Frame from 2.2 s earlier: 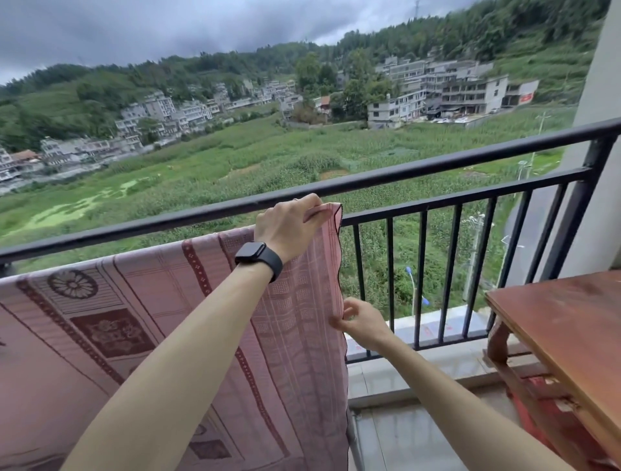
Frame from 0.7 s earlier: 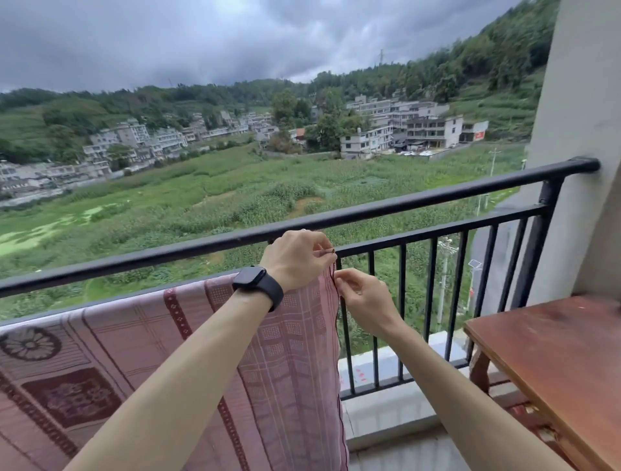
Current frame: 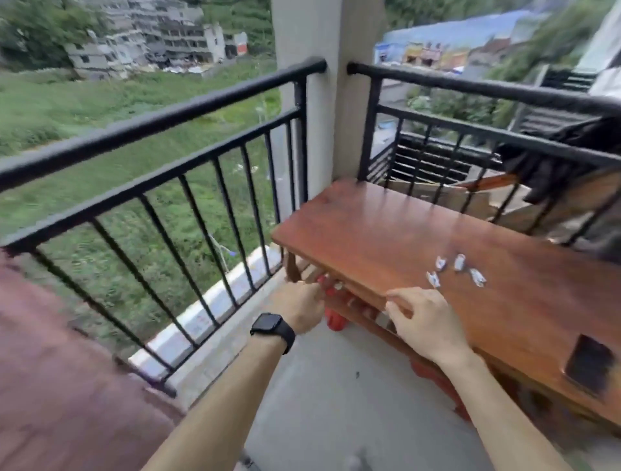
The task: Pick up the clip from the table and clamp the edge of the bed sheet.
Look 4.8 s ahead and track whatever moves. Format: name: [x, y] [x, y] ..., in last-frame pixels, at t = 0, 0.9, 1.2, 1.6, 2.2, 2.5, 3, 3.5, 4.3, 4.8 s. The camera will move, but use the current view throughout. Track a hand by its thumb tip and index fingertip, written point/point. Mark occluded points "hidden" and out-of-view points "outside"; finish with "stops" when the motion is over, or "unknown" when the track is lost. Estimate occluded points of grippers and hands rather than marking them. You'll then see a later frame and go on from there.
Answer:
pink patterned bed sheet: [63, 388] [63, 388] [63, 388] [63, 388] [63, 388] [63, 388] outside outside outside outside
white plastic clip: [477, 277] [477, 277] [475, 279] [392, 265] [194, 354] [112, 365] [81, 235] outside outside outside
white plastic clip: [433, 279] [433, 279] [429, 276] [359, 255] [148, 389] outside outside outside [194, 410] [207, 397]
left hand: [322, 298]/[321, 300] [447, 270]/[431, 266] [434, 277]/[430, 275] [374, 251]/[370, 257] [170, 363]/[172, 364] [36, 374]/[21, 379] outside outside [187, 380]/[196, 400] [210, 394]/[207, 397]
right hand: [390, 303]/[385, 296] [476, 277]/[488, 268] [474, 280]/[474, 277] [394, 262]/[393, 265] [194, 362]/[196, 354] [127, 371]/[120, 351] [114, 240]/[106, 224] [8, 250]/outside [203, 396]/[203, 397] [220, 401]/[207, 388]

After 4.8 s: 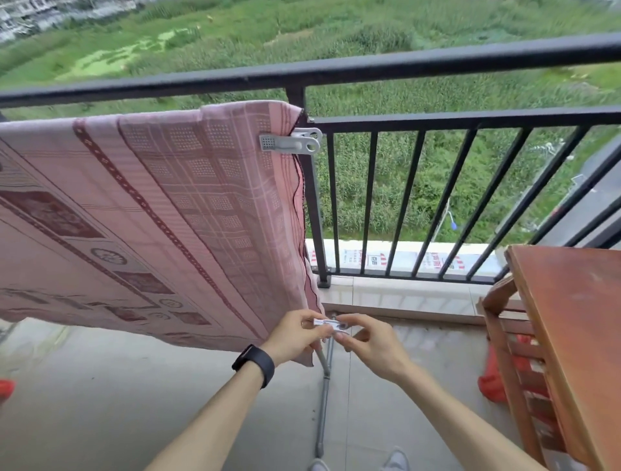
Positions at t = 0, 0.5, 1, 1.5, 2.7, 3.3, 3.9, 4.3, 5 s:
pink patterned bed sheet: [160, 228] [212, 225] [230, 239] [222, 256] [256, 284] [244, 280] [257, 284] [138, 229] [138, 229]
white plastic clip: [330, 324] [347, 341] [308, 358] [307, 343] [338, 342] [328, 336] [321, 350] stops
left hand: [333, 325]/[331, 324] [316, 287]/[316, 278] [346, 322]/[330, 298] [322, 313]/[317, 311] [341, 345]/[323, 329] [321, 334]/[319, 328] [332, 336]/[330, 327] [390, 380]/[387, 376] outside
right hand: [335, 336]/[335, 319] [352, 348]/[352, 341] [311, 361]/[312, 353] [311, 348]/[315, 347] [345, 350]/[349, 342] [337, 336]/[335, 335] [363, 354]/[358, 343] [445, 412]/[444, 401] outside

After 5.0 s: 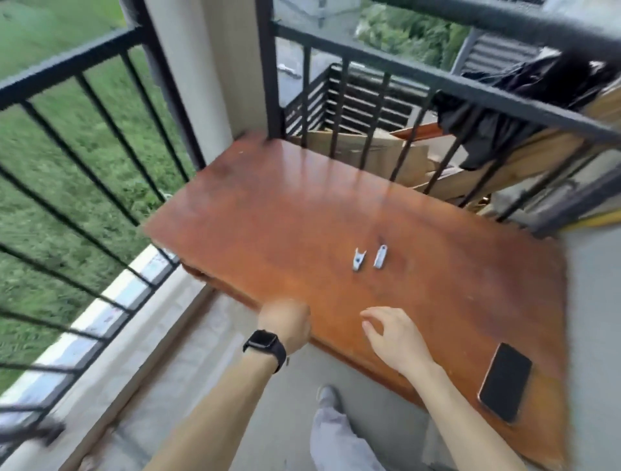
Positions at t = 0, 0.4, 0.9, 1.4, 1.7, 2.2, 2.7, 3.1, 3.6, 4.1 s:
white plastic clip: [359, 258] [359, 258] [329, 282] outside hidden hidden hidden hidden hidden hidden
white plastic clip: [380, 256] [380, 256] [368, 274] [107, 440] outside hidden hidden hidden hidden hidden
left hand: [304, 318]/[305, 315] [356, 258]/[355, 247] [318, 283]/[321, 280] outside unknown
right hand: [367, 322]/[362, 315] [394, 262]/[390, 252] [374, 282]/[364, 277] [129, 448]/[115, 454] outside unknown

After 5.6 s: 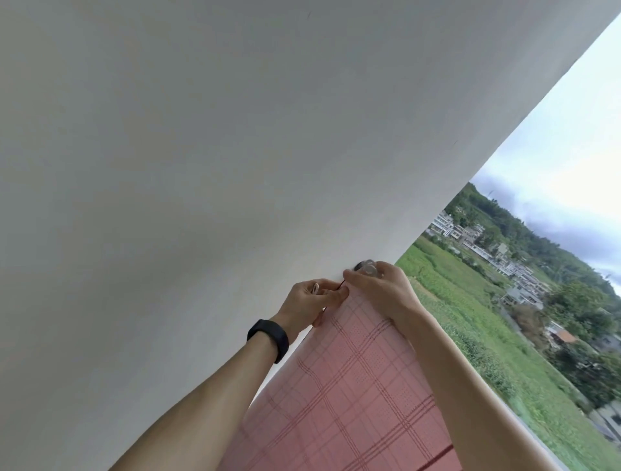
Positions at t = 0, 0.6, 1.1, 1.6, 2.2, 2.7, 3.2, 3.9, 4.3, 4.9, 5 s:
pink patterned bed sheet: [349, 398] [349, 385] [346, 376] [346, 371] [352, 412] [352, 412] [359, 424] [376, 420] [372, 415] [341, 412] [339, 414]
white plastic clip: [316, 289] [312, 283] [311, 282] [314, 283] [256, 337] [252, 352] [258, 368] [267, 362] [260, 353] [255, 368] [254, 370]
white plastic clip: [368, 268] [358, 253] [348, 255] [342, 272] [339, 279] stops
left hand: [347, 289]/[346, 293] [347, 290]/[343, 291] [347, 292]/[342, 291] [346, 294]/[341, 293] [266, 313]/[276, 330] [260, 353]/[266, 345] [255, 422]/[272, 389] [263, 403]/[268, 406] [267, 396]/[266, 399] [260, 391]/[263, 393] [261, 391]/[261, 393]
right hand: [346, 271]/[357, 280] [342, 253]/[353, 240] [330, 243]/[341, 244] [324, 264]/[333, 265] [273, 321]/[276, 309] [253, 365]/[254, 351] [266, 369]/[264, 368] [257, 370]/[269, 330] [253, 356]/[257, 337] [245, 359]/[258, 349] [243, 354]/[256, 349]

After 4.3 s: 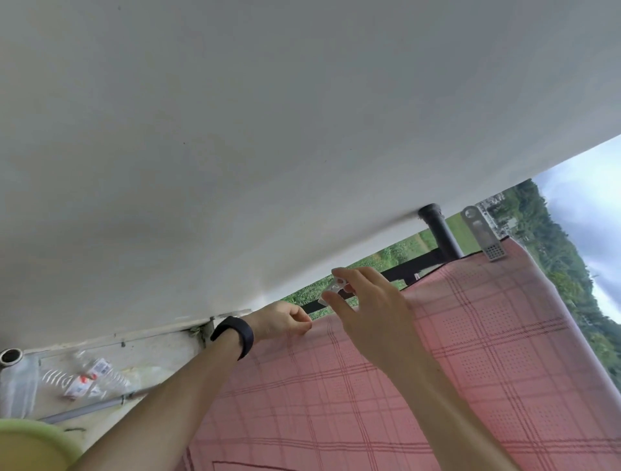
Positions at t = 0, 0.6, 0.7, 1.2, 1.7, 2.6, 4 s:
pink patterned bed sheet: [427, 379] [392, 365] [389, 366] [377, 371] [363, 376] [330, 385] [326, 390]
white plastic clip: [335, 288] [310, 297] [308, 298] hidden hidden hidden hidden
left hand: [313, 325]/[310, 328] [307, 318]/[309, 321] [308, 319]/[307, 320] [285, 327]/[284, 337] [269, 337]/[267, 341] [241, 342]/[244, 345] [226, 347]/[231, 345]
right hand: [327, 290]/[332, 268] [302, 284]/[315, 275] [300, 277]/[312, 274] [300, 285]/[308, 276] [285, 300]/[294, 283] [260, 301]/[267, 293] [231, 320]/[232, 310]

